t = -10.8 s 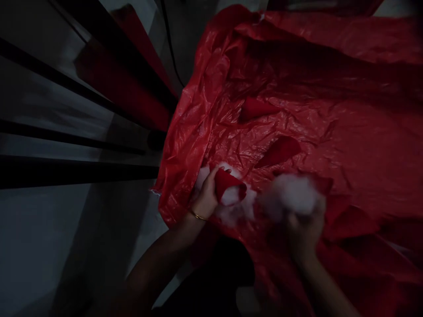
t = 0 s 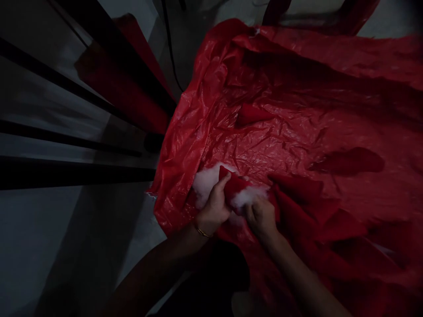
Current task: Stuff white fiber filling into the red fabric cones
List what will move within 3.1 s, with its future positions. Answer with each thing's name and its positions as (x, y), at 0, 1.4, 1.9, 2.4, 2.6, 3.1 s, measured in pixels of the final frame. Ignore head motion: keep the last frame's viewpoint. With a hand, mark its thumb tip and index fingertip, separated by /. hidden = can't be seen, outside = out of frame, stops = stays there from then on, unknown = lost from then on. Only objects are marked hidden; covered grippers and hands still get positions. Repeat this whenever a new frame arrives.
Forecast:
red fabric cone: (234, 186) (236, 186) (239, 194) (238, 192) (238, 191) (234, 189)
left hand: (231, 173)/(238, 176) (239, 172)/(239, 172) (251, 193)/(243, 182) unknown
right hand: (245, 203)/(240, 209) (251, 208)/(238, 196) unknown

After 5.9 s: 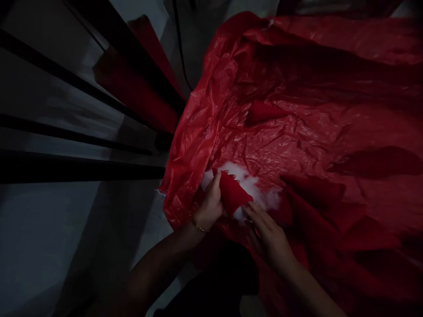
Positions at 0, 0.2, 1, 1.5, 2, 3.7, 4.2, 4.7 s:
red fabric cone: (232, 192) (237, 196) (242, 195) (240, 199) (314, 163) stops
red fabric cone: (264, 112) (264, 112) (264, 112) (264, 112) (263, 107) (263, 188) (248, 183) (246, 186)
tuft of white fiber filling: hidden hidden hidden hidden hidden hidden (271, 194) (264, 199)
left hand: (222, 167)/(230, 171) (229, 173)/(234, 176) (239, 176)/(244, 176) (247, 185)/(250, 190) (268, 123)/(263, 117) (264, 175)/(260, 173) (244, 169)/(250, 174) (243, 172)/(247, 176)
right hand: (250, 222)/(239, 208) (244, 222)/(236, 220) (249, 222)/(239, 210) (246, 219)/(239, 215) (372, 171)/(355, 164) (253, 199)/(245, 187) (249, 207)/(238, 196) (271, 203)/(265, 190)

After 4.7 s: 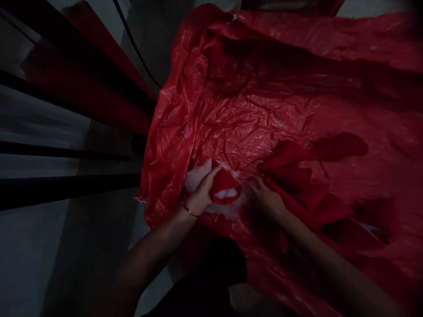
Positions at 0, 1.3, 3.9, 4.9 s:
tuft of white fiber filling: (247, 192) (342, 268) hidden hidden
left hand: (224, 169)/(228, 173) (366, 193)/(352, 188) unknown
right hand: (253, 195)/(247, 184) (369, 274)/(347, 232) unknown

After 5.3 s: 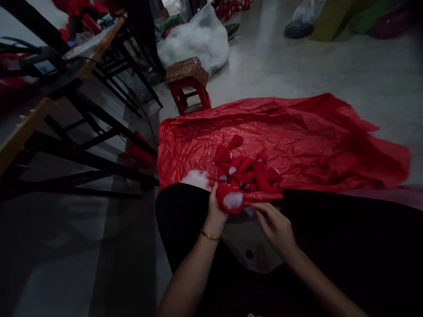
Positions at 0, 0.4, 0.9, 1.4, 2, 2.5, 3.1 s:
red fabric cone: (235, 201) (235, 199) (236, 199) (233, 192) (243, 203) (234, 178) (234, 178)
right hand: (256, 212)/(249, 204) (247, 213)/(237, 202) (254, 206)/(253, 198) (256, 198)/(257, 192) (242, 205)/(241, 200) (258, 201)/(249, 204) (232, 240)/(226, 234)

